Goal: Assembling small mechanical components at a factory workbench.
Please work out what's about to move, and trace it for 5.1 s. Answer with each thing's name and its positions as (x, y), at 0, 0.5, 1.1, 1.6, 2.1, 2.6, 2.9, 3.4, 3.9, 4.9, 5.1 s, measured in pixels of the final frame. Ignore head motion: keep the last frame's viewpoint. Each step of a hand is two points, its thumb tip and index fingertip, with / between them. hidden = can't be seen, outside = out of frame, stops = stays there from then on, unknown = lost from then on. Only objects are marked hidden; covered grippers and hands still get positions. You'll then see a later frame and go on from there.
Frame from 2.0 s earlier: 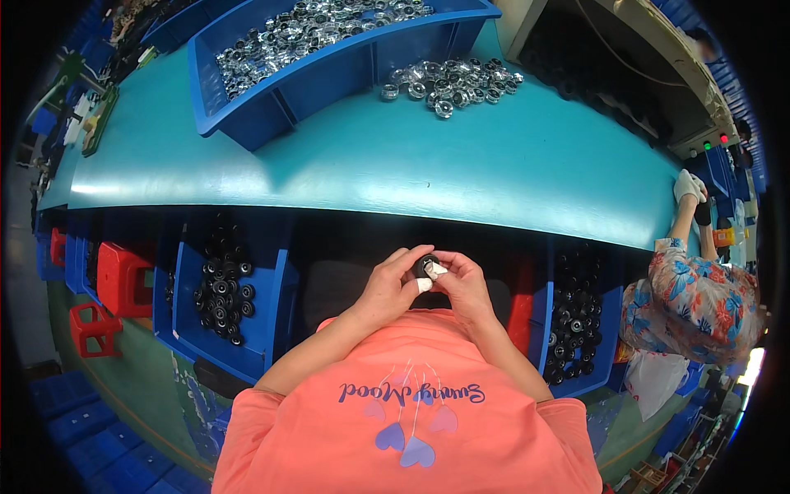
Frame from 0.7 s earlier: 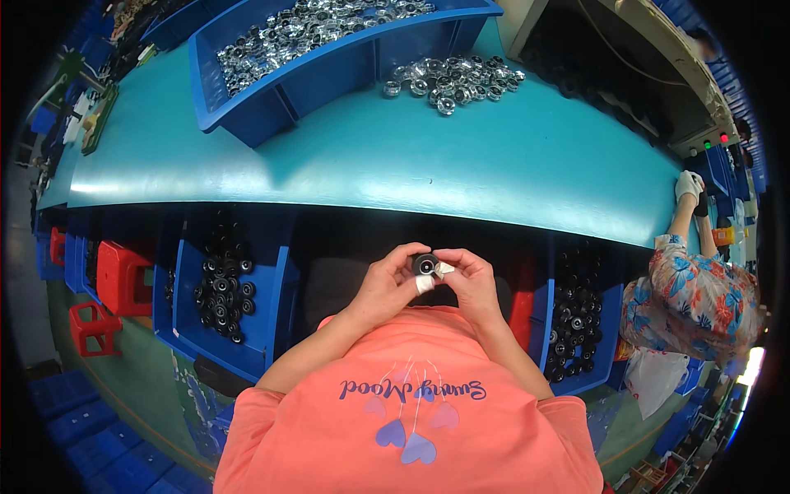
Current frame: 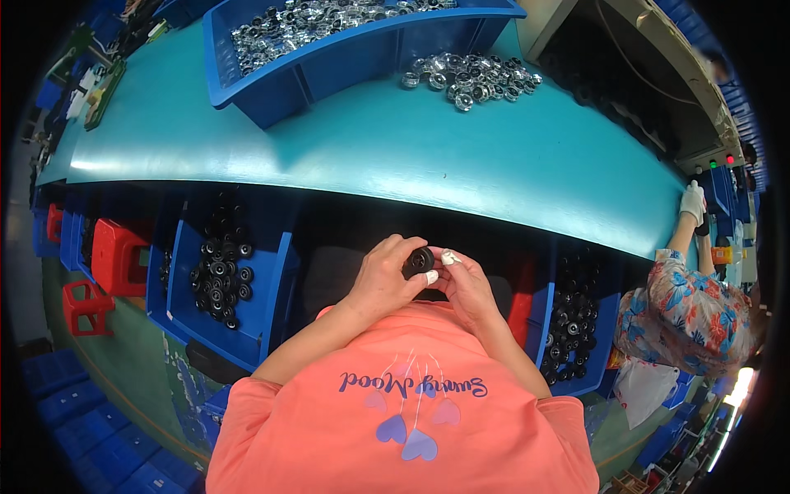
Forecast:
black wheel with chrome hub: (420, 259) (423, 261) (421, 259) (331, 237) hidden hidden hidden hidden hidden hidden hidden
black rubber tire: hidden hidden hidden hidden (588, 105) (430, 247) (402, 259) (407, 249) (418, 247) (405, 250) (404, 249)
chrome wheel hub: (536, 79) (536, 79) (536, 79) (536, 79) (536, 79) (536, 79) (543, 81) (538, 126) (457, 262) (454, 261) (450, 262)
left hand: (427, 277)/(424, 245) (426, 277)/(423, 247) (426, 273)/(420, 244) (338, 249)/(322, 218) (297, 260)/(293, 236) (411, 233)/(435, 224) (384, 247)/(407, 241) (380, 229)/(415, 230) (396, 231)/(426, 224) (386, 221)/(403, 241) (386, 220)/(404, 243)
right hand: (439, 261)/(425, 253) (433, 267)/(423, 257) (430, 264)/(422, 253) (543, 194)/(542, 182) (570, 107)/(579, 103) (455, 249)/(454, 231) (542, 95)/(540, 79) (532, 139)/(539, 127) (449, 279)/(454, 249) (450, 276)/(451, 251) (447, 278)/(448, 252)

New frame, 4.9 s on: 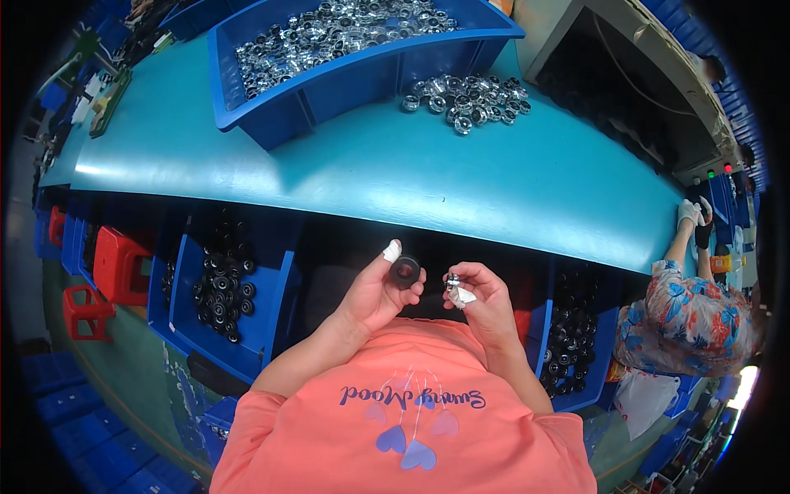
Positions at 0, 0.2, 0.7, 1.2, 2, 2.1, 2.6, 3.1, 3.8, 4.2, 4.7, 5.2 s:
black rubber tire: (405, 270) (404, 270) (411, 274) (413, 277) (416, 273) (416, 274) (422, 275) (422, 270) (421, 275) (420, 273) (431, 280) (424, 275)
chrome wheel hub: (453, 282) (448, 283) (440, 285) (434, 284) (418, 276) (417, 277) (423, 279) hidden hidden (420, 274) (431, 281) (426, 276)
left hand: (387, 242)/(404, 262) (387, 242)/(404, 264) (388, 250)/(410, 266) (397, 256)/(407, 266) (418, 278)/(424, 260) (419, 278)/(424, 262) (422, 277)/(428, 263) (417, 263)/(429, 256) (418, 276)/(429, 265) (421, 289)/(429, 260) (427, 293)/(437, 265) (434, 294)/(434, 261)
right hand: (449, 296)/(450, 271) (446, 298)/(447, 273) (439, 301)/(440, 275) (430, 297)/(436, 274) (432, 290)/(436, 262) (428, 293)/(432, 266) (435, 291)/(435, 268) (429, 289)/(428, 268) (428, 291)/(429, 271) (432, 286)/(430, 266) (431, 282)/(428, 271) (443, 280)/(432, 265)

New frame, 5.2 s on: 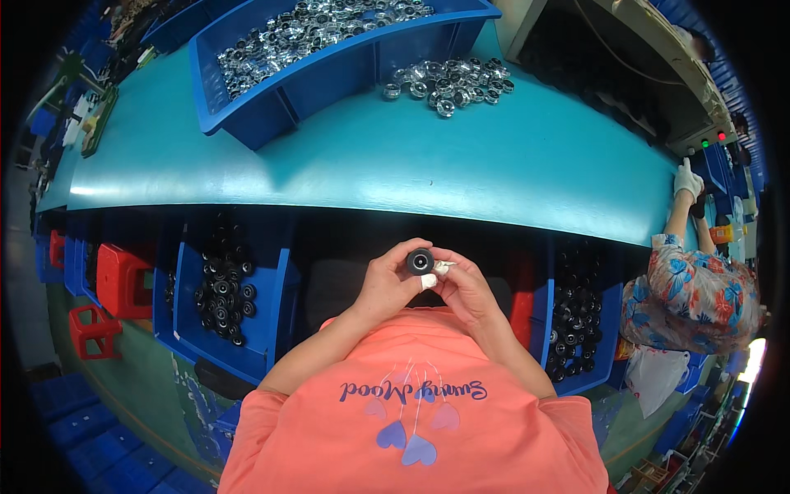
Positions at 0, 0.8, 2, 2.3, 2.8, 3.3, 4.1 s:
black rubber tire: hidden hidden hidden (537, 65) (422, 254) (404, 269) (418, 259)
chrome wheel hub: (507, 85) (507, 85) (507, 85) (507, 85) (507, 85) (512, 94) (471, 259)
left hand: (431, 280)/(428, 247) (419, 278)/(413, 251) (306, 274)/(301, 248) (393, 286)/(398, 264) (404, 244)/(426, 227) (383, 264)/(407, 243) (393, 254)/(410, 243)
right hand: (439, 265)/(427, 251) (431, 266)/(421, 255) (531, 81)/(543, 57) (528, 80)/(539, 59) (453, 235)/(446, 199) (510, 102)/(513, 89) (470, 275)/(472, 248)

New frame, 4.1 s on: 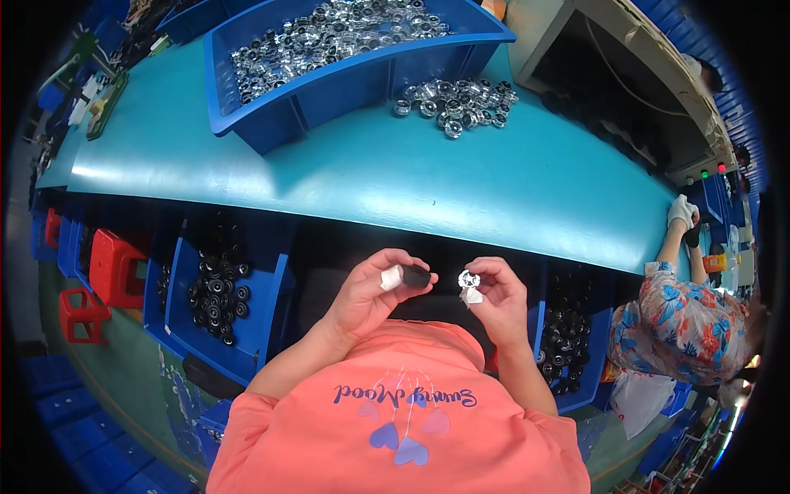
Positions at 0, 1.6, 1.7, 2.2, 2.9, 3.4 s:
black rubber tire: (416, 277) (419, 284) (420, 285) (419, 291) (424, 293) (415, 283)
chrome wheel hub: (468, 280) (444, 289) (444, 290) (430, 295) (434, 297) (415, 286)
left hand: (393, 270)/(410, 260) (421, 306)/(421, 261) (421, 307)/(422, 261) (421, 309)/(429, 268) (425, 308)/(430, 274) (416, 284)/(426, 272)
right hand: (465, 295)/(469, 270) (441, 304)/(446, 280) (441, 304)/(446, 280) (435, 305)/(435, 287) (437, 305)/(437, 288) (430, 302)/(436, 274)

